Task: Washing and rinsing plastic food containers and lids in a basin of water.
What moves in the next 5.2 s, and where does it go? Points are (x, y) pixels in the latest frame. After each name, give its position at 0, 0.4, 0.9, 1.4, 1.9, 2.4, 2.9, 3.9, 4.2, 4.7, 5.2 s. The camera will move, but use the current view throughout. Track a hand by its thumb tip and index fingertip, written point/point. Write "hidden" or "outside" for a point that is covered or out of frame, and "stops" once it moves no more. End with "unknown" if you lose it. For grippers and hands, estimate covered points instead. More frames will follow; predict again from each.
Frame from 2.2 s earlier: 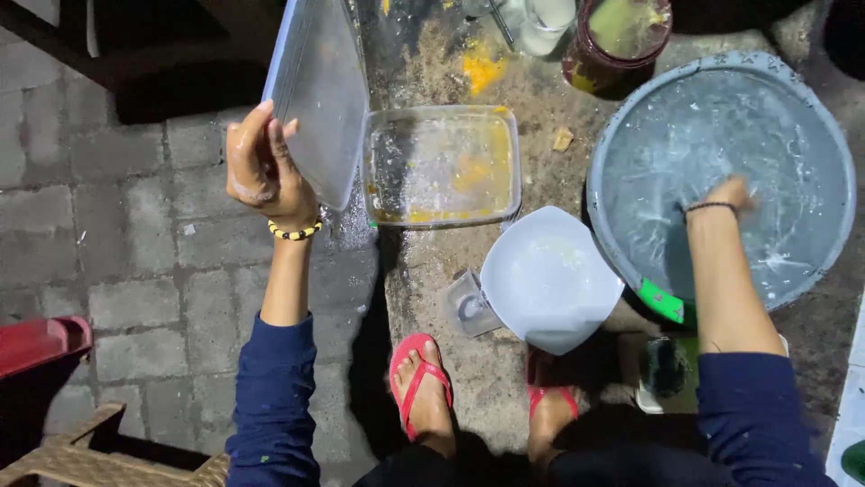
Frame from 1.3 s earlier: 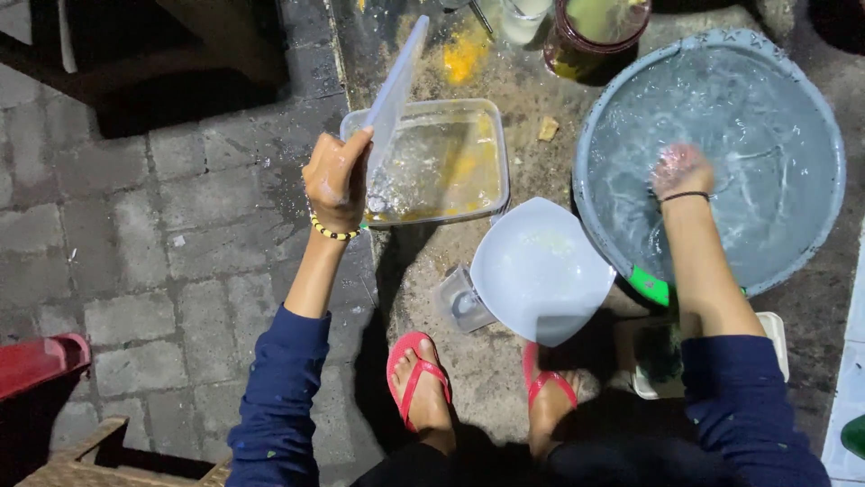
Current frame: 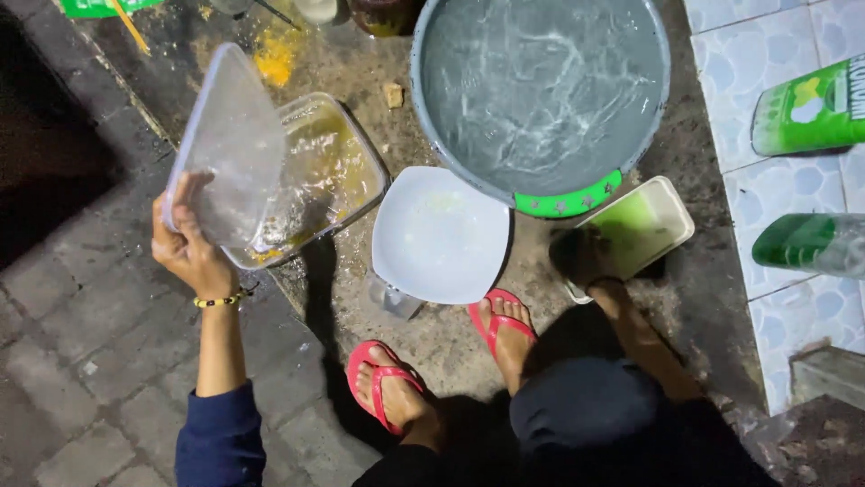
clear plastic lid: (227, 149) (194, 158) (252, 172) (245, 172) (266, 145) (272, 146) (259, 184) (244, 188) (231, 144) (261, 185) (178, 124)
green scouring pad: (574, 254) (612, 244) (211, 176) (170, 209) (161, 163) (180, 206) (193, 39) (222, 75) (134, 77) (262, 27) (223, 215)
left hand: (177, 206)/(188, 175) (100, 233)/(117, 198) (149, 199)/(170, 175) (158, 218)/(139, 187) (182, 198)/(164, 160) (198, 219)/(190, 195) (182, 243)/(203, 226) (185, 225)/(205, 216) (191, 209)/(207, 178) (190, 252)/(209, 218) (134, 252)/(132, 220)
right hand: (563, 262)/(581, 226) (591, 237)/(603, 220) (201, 223)/(151, 153) (124, 242)/(110, 212) (112, 193)/(101, 143) (129, 234)/(130, 202) (171, 27)/(176, 10) (222, 36)/(213, 20) (117, 79)/(91, 75) (263, 4)/outside (223, 210)/(195, 202)

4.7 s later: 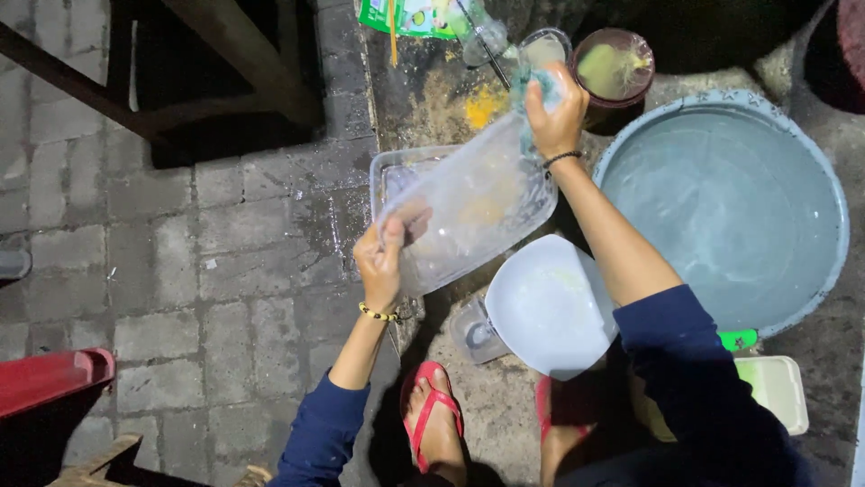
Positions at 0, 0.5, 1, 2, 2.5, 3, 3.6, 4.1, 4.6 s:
clear plastic lid: (469, 200) (432, 132) (456, 138) (461, 135) (432, 147) (484, 200) (472, 215) (411, 143) (473, 206)
green scouring pad: (537, 97) (407, 205) (434, 181) (487, 202) (510, 231) (406, 205) (425, 171) (476, 140) (565, 172)
left hand: (398, 222)/(415, 204) (353, 202)/(360, 180) (371, 207)/(363, 192) (463, 218)/(477, 192) (354, 199)/(358, 179) (391, 224)/(391, 204) (425, 201)/(416, 220) (371, 192)/(378, 181) (415, 212)/(403, 193)
right hand: (534, 80)/(535, 77) (416, 203)/(401, 188) (392, 221)/(381, 202) (492, 180)/(504, 166) (513, 179)/(517, 178) (389, 229)/(393, 194) (417, 207)/(414, 155) (471, 130)/(482, 95) (573, 135)/(567, 123)

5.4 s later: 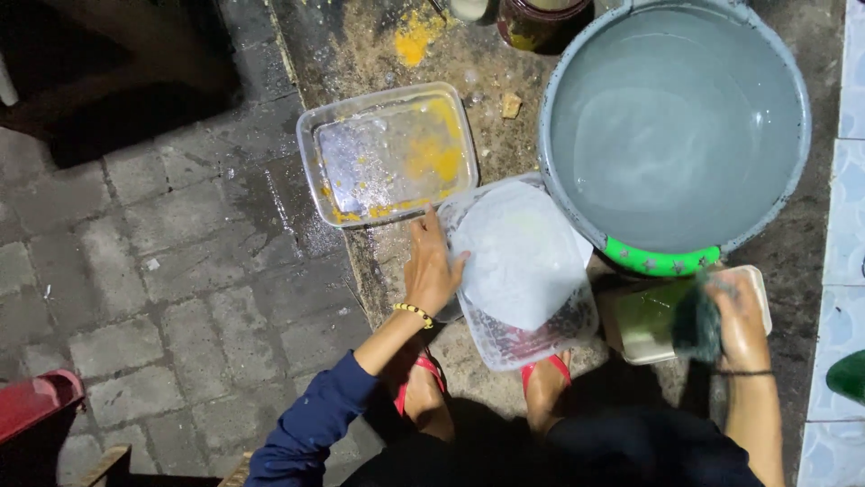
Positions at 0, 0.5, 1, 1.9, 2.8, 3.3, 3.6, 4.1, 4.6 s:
clear rectangular food container: (388, 154) (388, 154) (381, 174) (350, 131) (378, 28) (351, 57) (360, 48) (338, 48) (324, 78)
green scouring pad: (697, 319) (656, 334) (652, 325) stops
left hand: (467, 251)/(428, 204) (348, 196)/(308, 160) (333, 215)/(342, 197) (303, 196)/(304, 189) (329, 118)/(328, 114) (290, 123)/(300, 126) (299, 115)/(307, 120) (287, 126)/(294, 130) (272, 132)/(289, 138)
right hand: (711, 285)/(710, 278) (653, 306)/(661, 306) (646, 304)/(659, 302) (674, 305)/(685, 299) (351, 139)/(350, 133) (377, 170)/(383, 157) (352, 184)/(326, 142) (365, 159)/(376, 164) (426, 113)/(427, 116)

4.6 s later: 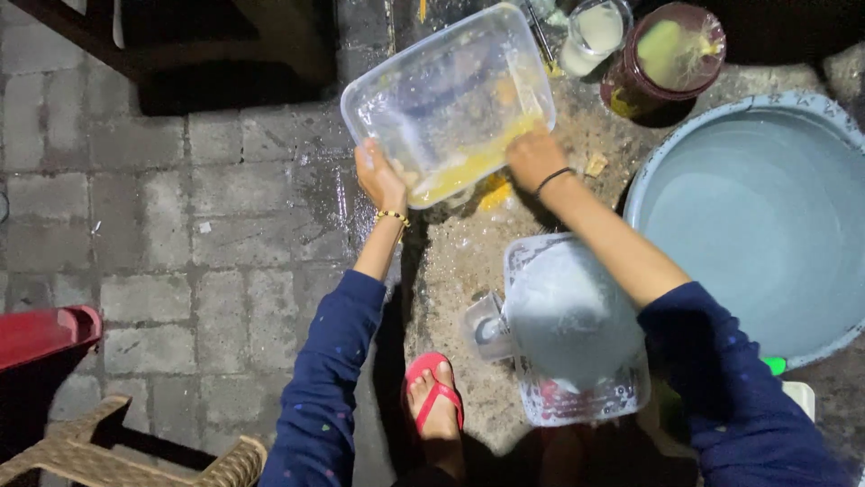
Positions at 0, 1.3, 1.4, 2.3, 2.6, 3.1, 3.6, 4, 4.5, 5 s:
clear rectangular food container: (449, 104) (481, 77) (511, 76) (463, 132) (500, 144) (473, 149) (462, 164) (464, 182) (461, 185) (453, 178)
green scouring pad: (699, 418) (699, 418) (699, 418) (682, 238) (504, 57) (458, 90) (443, 135) (435, 130) (394, 137) (400, 146)
left hand: (375, 139)/(385, 147) (403, 100)/(398, 75) (441, 103)/(410, 69) (379, 157)/(374, 143) (391, 201)/(360, 155) (364, 210)/(344, 173) (363, 182)/(335, 139) (371, 193)/(355, 152) (368, 187)/(358, 151) (359, 201)/(344, 161)
right hand: (516, 153)/(516, 156) (745, 304)/(763, 319) (759, 387)/(755, 410) (662, 261)/(690, 189) (493, 41)/(541, 15) (473, 87)/(498, 62) (454, 156)/(431, 116) (426, 131)/(415, 103) (383, 125)/(380, 115) (415, 107)/(379, 113)

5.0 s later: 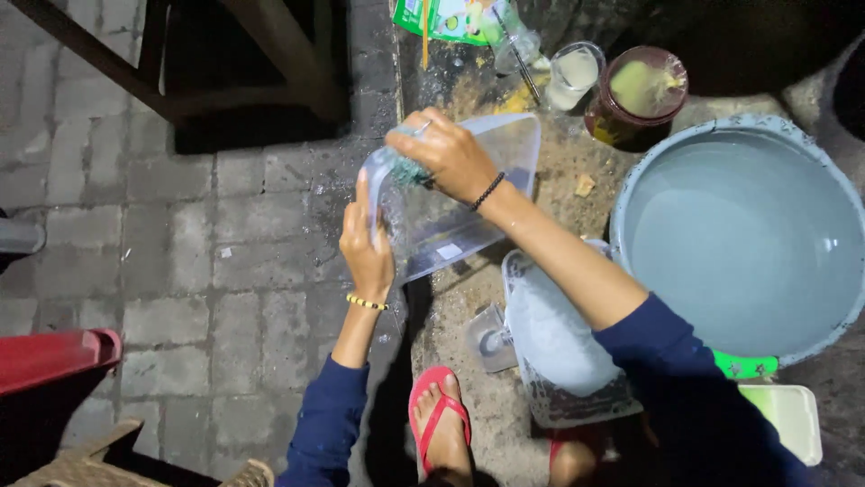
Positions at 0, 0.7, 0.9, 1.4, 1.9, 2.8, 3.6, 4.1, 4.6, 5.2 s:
clear rectangular food container: (453, 193) (451, 191) (457, 189) (450, 166) (412, 149) (404, 143) (412, 156) (416, 150) (402, 162) (407, 149)
green scouring pad: (407, 168) (474, 124) (493, 116) (454, 105) (400, 242) (404, 232) (420, 228) (431, 220) (438, 213) (480, 175)
left hand: (370, 216)/(359, 179) (381, 212)/(348, 184) (397, 216)/(367, 183) (362, 211)/(338, 179) (338, 194)/(307, 165) (340, 214)/(305, 173) (307, 206)/(328, 205) (308, 202)/(305, 196) (320, 203)/(325, 188) (337, 191)/(292, 162)
right hand: (419, 135)/(389, 139) (480, 149)/(472, 108) (501, 119)/(508, 99) (472, 106)/(463, 85) (409, 244)/(380, 236) (416, 233)/(397, 221) (438, 226)/(424, 219) (411, 252)/(406, 249) (432, 217)/(427, 217) (460, 192)/(458, 192)

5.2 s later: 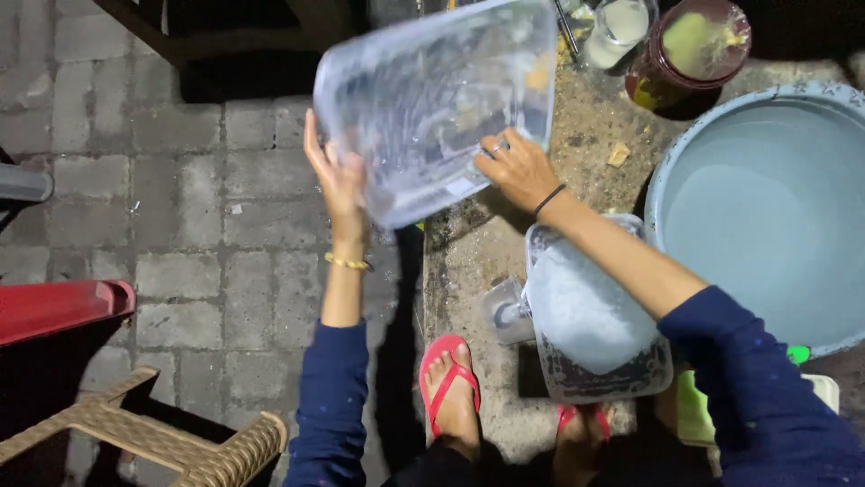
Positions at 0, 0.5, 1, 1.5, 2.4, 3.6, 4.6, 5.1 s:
clear rectangular food container: (435, 108) (435, 115) (477, 142) (480, 155) (462, 131) (404, 105) (437, 137) hidden
green scouring pad: (511, 141) (424, 199) (405, 115) (422, 106) (421, 222) hidden (447, 86) hidden
left hand: (357, 153)/(308, 118) (381, 154)/(357, 131) (402, 164)/(383, 132) (409, 171)/(393, 132) (374, 145)/(362, 114) (332, 156)/(336, 137) (366, 160)/(347, 138) (344, 286)/(338, 278)
right hand: (485, 158)/(483, 159) (429, 219)/(408, 192) (434, 123)/(395, 93) (444, 116)/(419, 82) (424, 232)/(422, 234) (434, 195)/(428, 196) (458, 105)/(443, 72) unknown

